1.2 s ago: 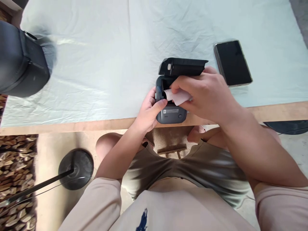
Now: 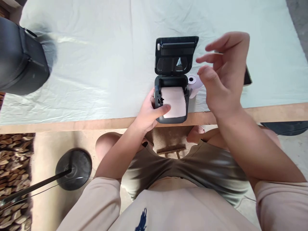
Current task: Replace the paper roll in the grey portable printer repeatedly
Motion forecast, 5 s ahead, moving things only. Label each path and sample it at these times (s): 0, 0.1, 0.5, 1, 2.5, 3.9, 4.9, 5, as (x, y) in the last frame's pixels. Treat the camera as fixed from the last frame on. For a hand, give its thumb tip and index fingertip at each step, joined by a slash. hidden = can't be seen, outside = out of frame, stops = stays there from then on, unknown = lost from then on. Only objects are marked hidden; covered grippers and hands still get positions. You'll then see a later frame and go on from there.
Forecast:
grey portable printer: (171, 100) (173, 100) (170, 103) (171, 106) (176, 105) (172, 100) stops
white paper roll with wide black core: (172, 98) (174, 98) (169, 118) (169, 119) (178, 102) (209, 82) stops
left hand: (174, 104)/(168, 89) (176, 107)/(168, 89) (166, 101)/(166, 85) (160, 89)/(170, 92) (170, 92)/(172, 91) (161, 83)/(171, 87) stops
right hand: (203, 70)/(206, 55) (206, 67)/(206, 44) (176, 102)/(171, 84) (175, 109)/(167, 89) (185, 102)/(177, 93) (216, 80)/(242, 54) (242, 62)/(233, 65) (239, 66)/(231, 66)

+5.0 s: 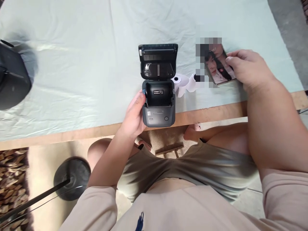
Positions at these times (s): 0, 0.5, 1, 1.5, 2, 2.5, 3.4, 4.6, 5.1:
grey portable printer: (159, 103) (159, 103) (160, 103) (158, 103) (152, 101) (151, 99) (159, 103) (158, 105) (154, 106)
white paper roll with narrow core: (178, 82) (178, 82) (178, 82) (178, 82) (173, 82) (173, 79) (159, 89) (159, 102) (155, 122)
left hand: (144, 88)/(154, 92) (145, 87)/(154, 93) (144, 87)/(155, 92) (141, 87)/(154, 91) (132, 88)/(147, 88) (125, 88)/(144, 88) (143, 90)/(151, 89) (159, 106)/(152, 90) (144, 101)/(150, 91)
right hand: (225, 62)/(218, 62) (218, 70)/(220, 62) (238, 56)/(241, 44) (188, 89)/(190, 75) (177, 84)/(169, 78) (179, 81)/(170, 69) (165, 83)/(153, 83) (165, 80)/(164, 35) (151, 105)/(153, 79)

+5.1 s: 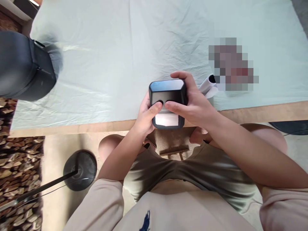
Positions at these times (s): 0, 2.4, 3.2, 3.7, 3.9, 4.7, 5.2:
grey portable printer: (167, 105) (159, 96) (163, 97) (167, 101) (168, 103) (172, 104) (167, 107)
white paper roll with wide black core: (208, 85) (208, 85) (206, 86) (190, 80) (171, 89) (173, 102) (166, 122)
white paper roll with narrow core: (167, 119) hidden (191, 84) stops
left hand: (160, 98)/(163, 90) (138, 85)/(156, 85) (142, 85)/(157, 86) (152, 86)/(163, 89) (154, 87)/(163, 91) (173, 109)/(165, 87) (160, 98)/(163, 90)

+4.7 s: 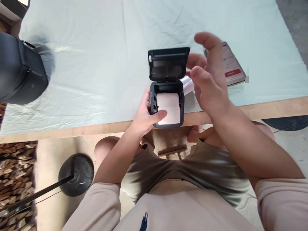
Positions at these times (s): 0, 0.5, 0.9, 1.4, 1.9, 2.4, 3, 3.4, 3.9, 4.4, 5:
white paper roll with wide black core: (168, 103) (161, 122) (166, 116) (166, 103) (171, 105) (226, 51) (207, 71) (207, 70) stops
white paper roll with narrow core: (187, 85) (187, 85) (187, 85) (187, 85) (187, 85) (187, 85) (187, 85) (184, 88) (179, 90) (171, 95) (170, 100)
left hand: (169, 109)/(161, 88) (155, 98)/(159, 90) (144, 86)/(160, 90) (150, 86)/(162, 91) (163, 96)/(164, 88) (149, 87)/(160, 88) (149, 87)/(159, 90) (147, 88)/(158, 89) (153, 90)/(159, 88) (159, 91)/(161, 87) (154, 90)/(159, 91)
right hand: (188, 71)/(191, 41) (164, 108)/(155, 88) (168, 102)/(162, 84) (173, 90)/(177, 78) (177, 104)/(171, 98) (215, 61)/(218, 49) (201, 71)/(197, 57) (190, 81)/(181, 84) unknown

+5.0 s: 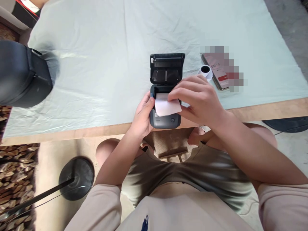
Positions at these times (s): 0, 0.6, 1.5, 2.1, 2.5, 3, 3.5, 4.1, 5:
grey portable printer: (166, 107) (168, 109) (164, 109) (166, 109) (168, 109) (166, 106) (160, 101) (160, 102) (164, 106)
white paper roll with wide black core: (205, 73) (205, 73) (205, 73) (205, 73) (205, 73) (205, 73) (205, 73) (200, 75) (167, 98)
white paper roll with narrow core: (167, 103) (168, 107) (162, 123) (162, 121) (169, 102) (173, 94) (184, 86) (180, 92) (180, 92)
left hand: (153, 93)/(158, 94) (169, 109)/(163, 93) (152, 97)/(160, 93) (147, 91)/(159, 96) (161, 98)/(165, 92) (154, 95)/(157, 89) (145, 91)/(153, 90) (148, 92)/(154, 90) (156, 96)/(156, 87)
right hand: (172, 99)/(167, 103) (181, 92)/(184, 64) (164, 109)/(163, 85) (172, 113)/(167, 91) (179, 98)/(174, 92) (180, 101)/(179, 84) (175, 92)/(177, 82) (191, 79)/(196, 67) (168, 94)/(163, 96)

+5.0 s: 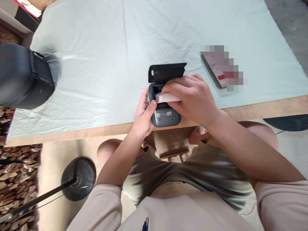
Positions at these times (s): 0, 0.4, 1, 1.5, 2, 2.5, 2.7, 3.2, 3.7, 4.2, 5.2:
white paper roll with wide black core: (167, 98) (161, 101) (164, 116) (163, 121) (160, 118) (162, 111) (168, 104) (170, 108) (218, 61) (197, 76) (197, 73)
white paper roll with narrow core: (180, 91) (180, 91) (180, 91) (180, 91) (180, 91) (180, 91) (180, 91) (180, 91) (180, 91) (180, 91) (164, 95)
left hand: (156, 96)/(156, 87) (159, 99)/(157, 91) (162, 107)/(154, 91) (158, 103)/(160, 95) (146, 90)/(155, 96) (145, 90)/(157, 92) (156, 95)/(163, 90) (159, 99)/(163, 91) (151, 92)/(159, 92) (151, 93)/(159, 93) (149, 93)/(156, 91)
right hand: (168, 93)/(163, 95) (161, 109)/(163, 107) (169, 98)/(165, 83) (164, 109)/(161, 87) (171, 112)/(163, 84) (169, 98)/(175, 81) (183, 75)/(190, 74) (176, 105)/(169, 99) (205, 68)/(210, 59) (194, 83)/(190, 67) (168, 93)/(156, 88)

